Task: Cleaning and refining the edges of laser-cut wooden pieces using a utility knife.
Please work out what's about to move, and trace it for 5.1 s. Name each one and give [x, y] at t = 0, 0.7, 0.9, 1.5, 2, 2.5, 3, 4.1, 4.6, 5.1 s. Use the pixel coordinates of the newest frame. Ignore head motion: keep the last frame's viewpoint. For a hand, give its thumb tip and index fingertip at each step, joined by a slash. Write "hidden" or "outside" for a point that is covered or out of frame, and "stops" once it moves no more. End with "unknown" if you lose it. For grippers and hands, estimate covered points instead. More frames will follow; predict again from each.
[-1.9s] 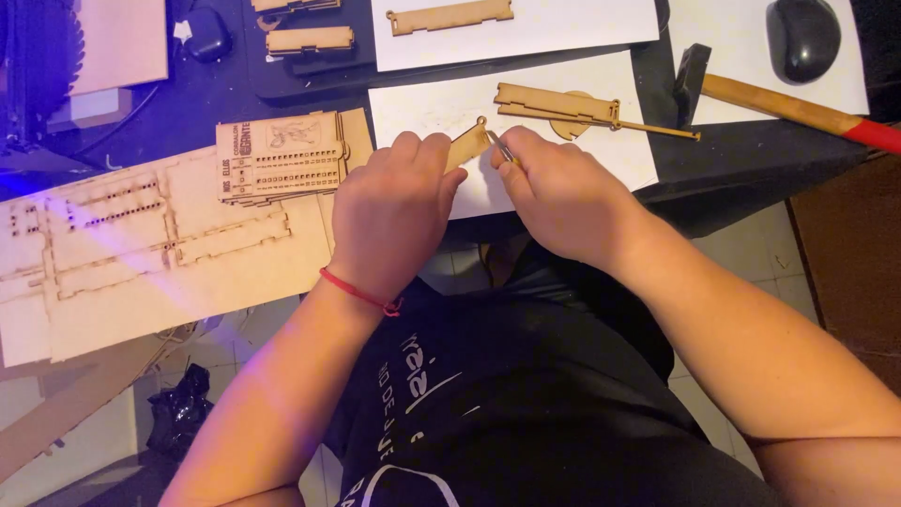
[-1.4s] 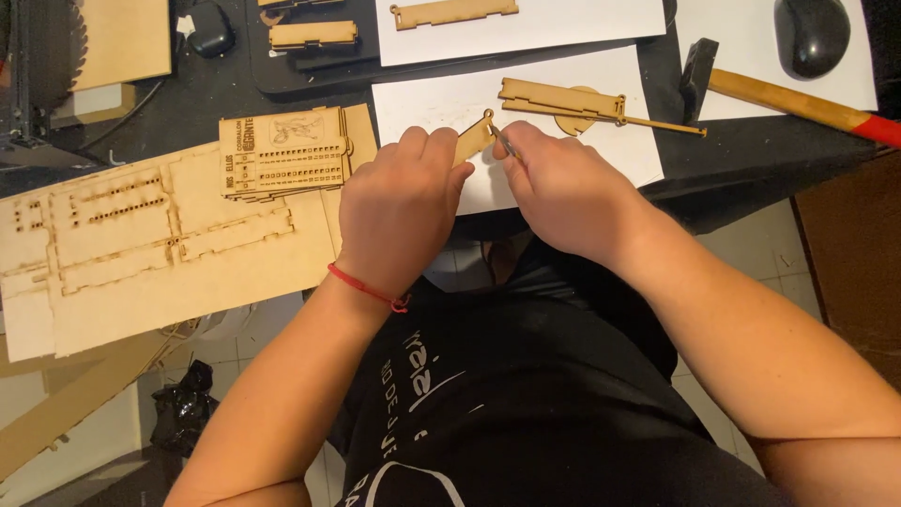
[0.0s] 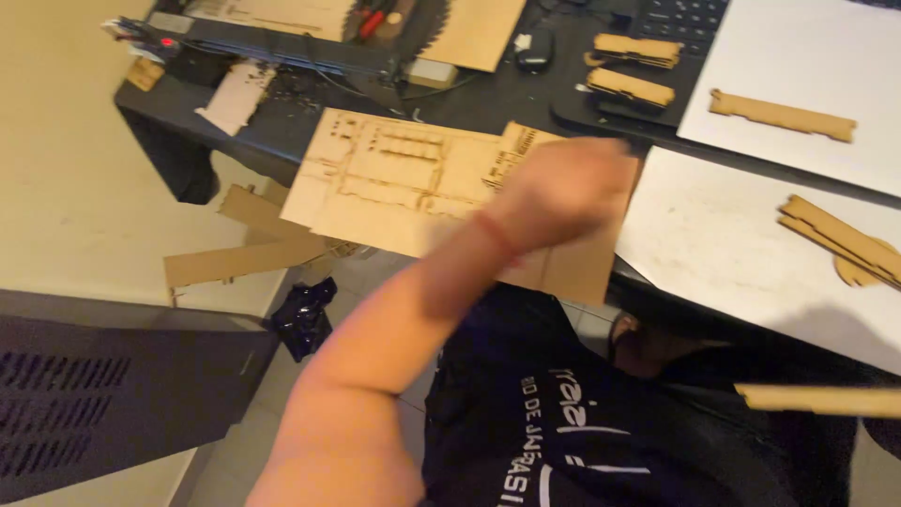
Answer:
yellow and black utility knife: outside outside outside outside [765, 461] [774, 364] [840, 348] [826, 339] [770, 380] [770, 426]
long notched wooden strip with ring end: [852, 321] [771, 355] [779, 308] [878, 337] [688, 366] [697, 384] [744, 377] [742, 364] [755, 338] [758, 336]
left hand: [595, 189]/[594, 203] [393, 141]/[398, 129] [623, 269]/[640, 238] [735, 327]/[749, 306] [699, 270]/[710, 287] [726, 292]/[743, 312] [797, 283]/[806, 307] [802, 259]/[819, 279] [807, 243]/[826, 261] [811, 240]/[837, 258]

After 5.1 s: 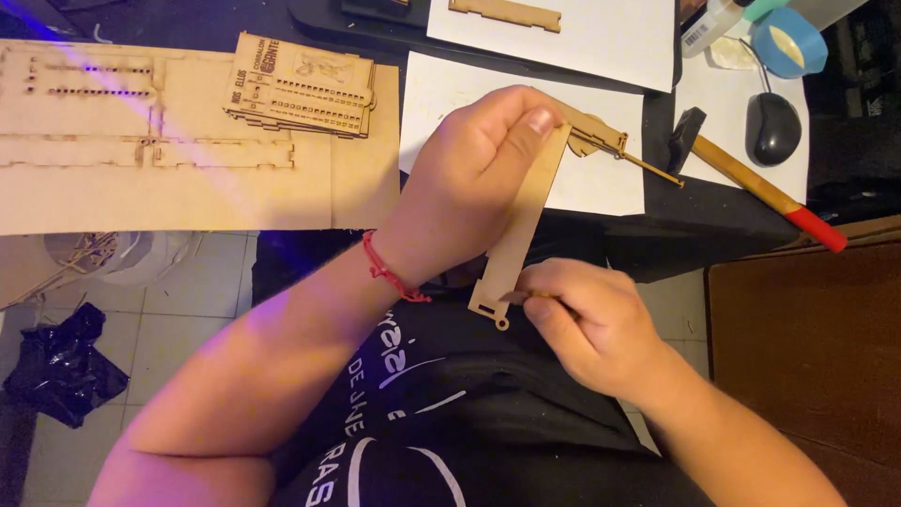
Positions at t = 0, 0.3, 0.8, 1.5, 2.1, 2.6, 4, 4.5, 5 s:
yellow and black utility knife: [552, 301] [572, 282] [588, 244] [560, 259] [580, 229] [595, 204] [581, 204] [576, 195] [521, 322]
long notched wooden strip with ring end: [524, 223] [523, 225] [520, 231] [518, 236] [523, 254] [515, 267] [507, 254] [507, 254] [497, 225]
left hand: [541, 114]/[565, 132] [537, 115]/[558, 142] [538, 128]/[555, 150] [548, 138]/[551, 164] [544, 150]/[552, 175] [543, 150]/[556, 180] [530, 153]/[533, 180] [529, 158]/[530, 181] [510, 127]/[516, 150]
right hand: [536, 292]/[524, 292] [553, 280]/[551, 277] [566, 242]/[567, 238] [550, 267]/[550, 255] [569, 232]/[571, 221] [581, 203]/[576, 189] [568, 206]/[564, 196] [570, 196]/[571, 186] [532, 327]/[524, 304]

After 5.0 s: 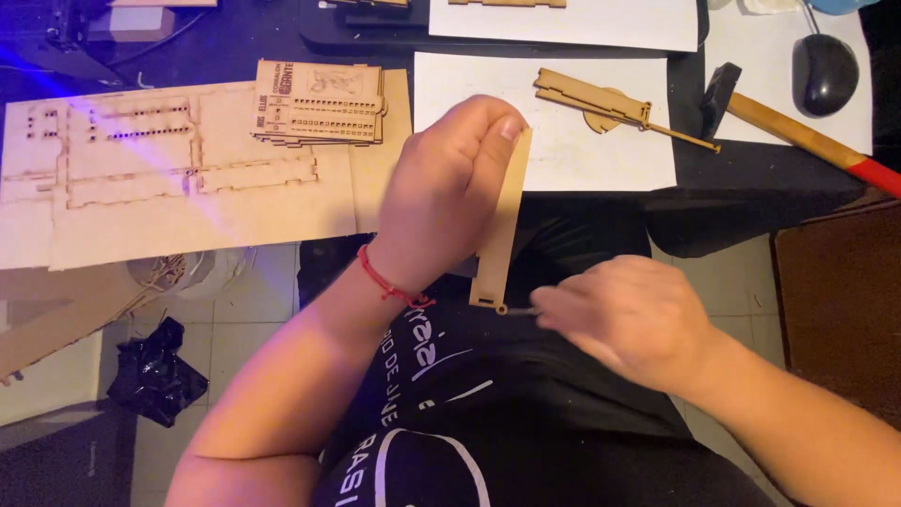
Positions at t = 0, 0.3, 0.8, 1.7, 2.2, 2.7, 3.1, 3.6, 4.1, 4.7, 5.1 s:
yellow and black utility knife: [541, 311] [605, 283] [611, 325] [622, 410] [657, 317] [661, 332] [637, 200] [729, 162] [740, 170] [731, 174] [718, 206]
long notched wooden strip with ring end: [503, 218] [471, 189] [585, 307] [514, 354] [578, 233] [565, 263] [482, 97] [559, 75] [583, 96] [577, 123] [563, 185]
left hand: [504, 120]/[515, 141] [458, 79]/[480, 90] [566, 107]/[581, 158] [548, 332]/[569, 312] [492, 280]/[530, 266] [532, 208]/[558, 170] [499, 104]/[516, 85] [437, 97]/[465, 103] [448, 111]/[449, 62] [453, 142]/[452, 136] [485, 216]/[476, 244]
right hand: [552, 316]/[543, 293] [627, 271]/[600, 261] [637, 429]/[610, 435] [546, 384]/[591, 383] [614, 302]/[677, 330] [616, 365]/[586, 344] [572, 183]/[584, 193] [661, 117]/[655, 170] [688, 113]/[672, 171] [667, 142]/[670, 179] [630, 197]/[668, 121]

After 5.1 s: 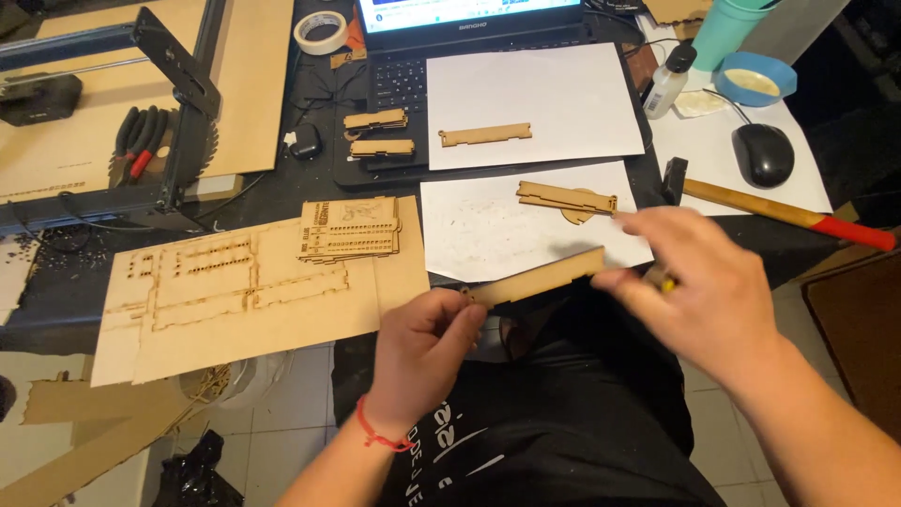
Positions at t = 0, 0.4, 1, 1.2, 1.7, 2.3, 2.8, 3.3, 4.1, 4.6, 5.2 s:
yellow and black utility knife: [663, 282] [635, 189] [609, 100] [602, 99] [632, 154] [611, 325] [592, 263] [574, 207] [539, 231] [534, 231] [525, 241]
long notched wooden strip with ring end: [538, 277] [548, 255] [590, 114] [583, 114] [588, 119] [588, 119] [588, 119] [588, 119] hidden hidden hidden
engraved wooden panel with rows of holes: [349, 228] [349, 228] [349, 228] [349, 228] [349, 228] [358, 223] [416, 233] [486, 202] [470, 226] stops
left hand: [479, 309]/[474, 332] [504, 292]/[509, 297] [320, 301]/[323, 273] [296, 293]/[297, 264] [304, 272]/[298, 247] [348, 260]/[347, 197] [403, 263]/[411, 216] [468, 202]/[460, 198] [451, 221]/[427, 180] stops
right hand: [593, 282]/[608, 222] [573, 264]/[576, 241] [588, 123]/[584, 111] [585, 122]/[592, 106] [588, 182]/[582, 140] [573, 347]/[548, 308] [501, 254]/[486, 223] [537, 202]/[547, 201] [540, 239]/[521, 222] [536, 238]/[518, 221] [531, 250]/[510, 232]

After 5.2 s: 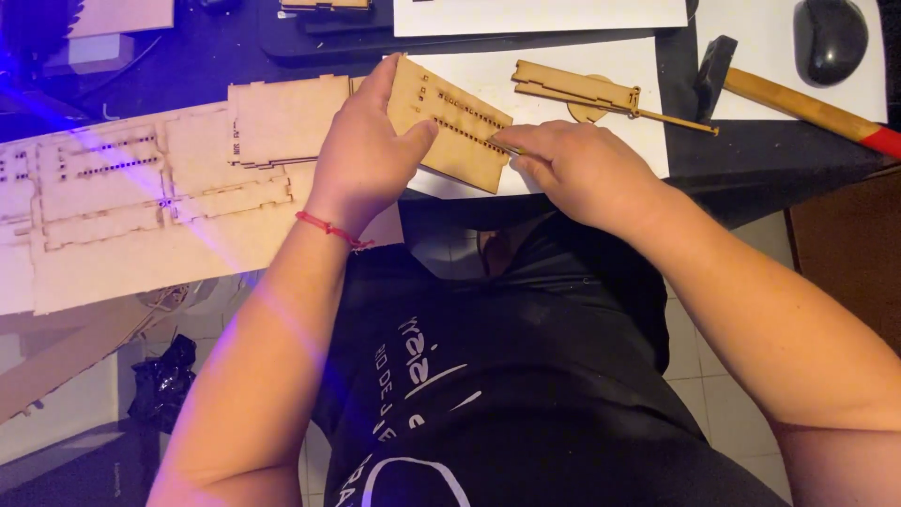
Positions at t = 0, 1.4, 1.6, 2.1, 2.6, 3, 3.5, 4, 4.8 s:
yellow and black utility knife: [518, 151] [501, 123] [501, 122] [504, 117] [510, 114] [506, 112] [503, 104] [500, 113] [494, 112]
right hand: [525, 163]/[499, 137] [514, 130]/[481, 110] [517, 119]/[485, 121] [520, 120]/[487, 125] [517, 120]/[478, 118] [510, 115]/[472, 114] [513, 111]/[482, 104] [519, 114]/[471, 112] [503, 123]/[462, 115]

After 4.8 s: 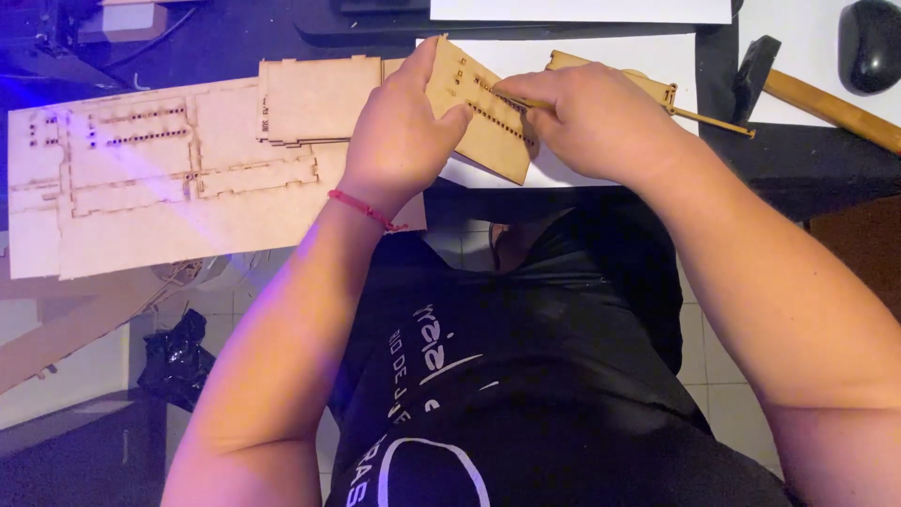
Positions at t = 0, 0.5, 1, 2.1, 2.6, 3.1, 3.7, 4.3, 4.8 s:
yellow and black utility knife: [527, 101] [519, 103] [518, 105] [515, 105] [511, 98] [512, 100] [493, 105] [487, 111] [496, 88]
right hand: [535, 113]/[493, 103] [538, 108]/[504, 105] [534, 112]/[510, 112] [530, 109]/[500, 90] [534, 110]/[494, 88] [532, 108]/[491, 83] [524, 121]/[508, 132] [517, 122]/[497, 126] [514, 105]/[494, 86]

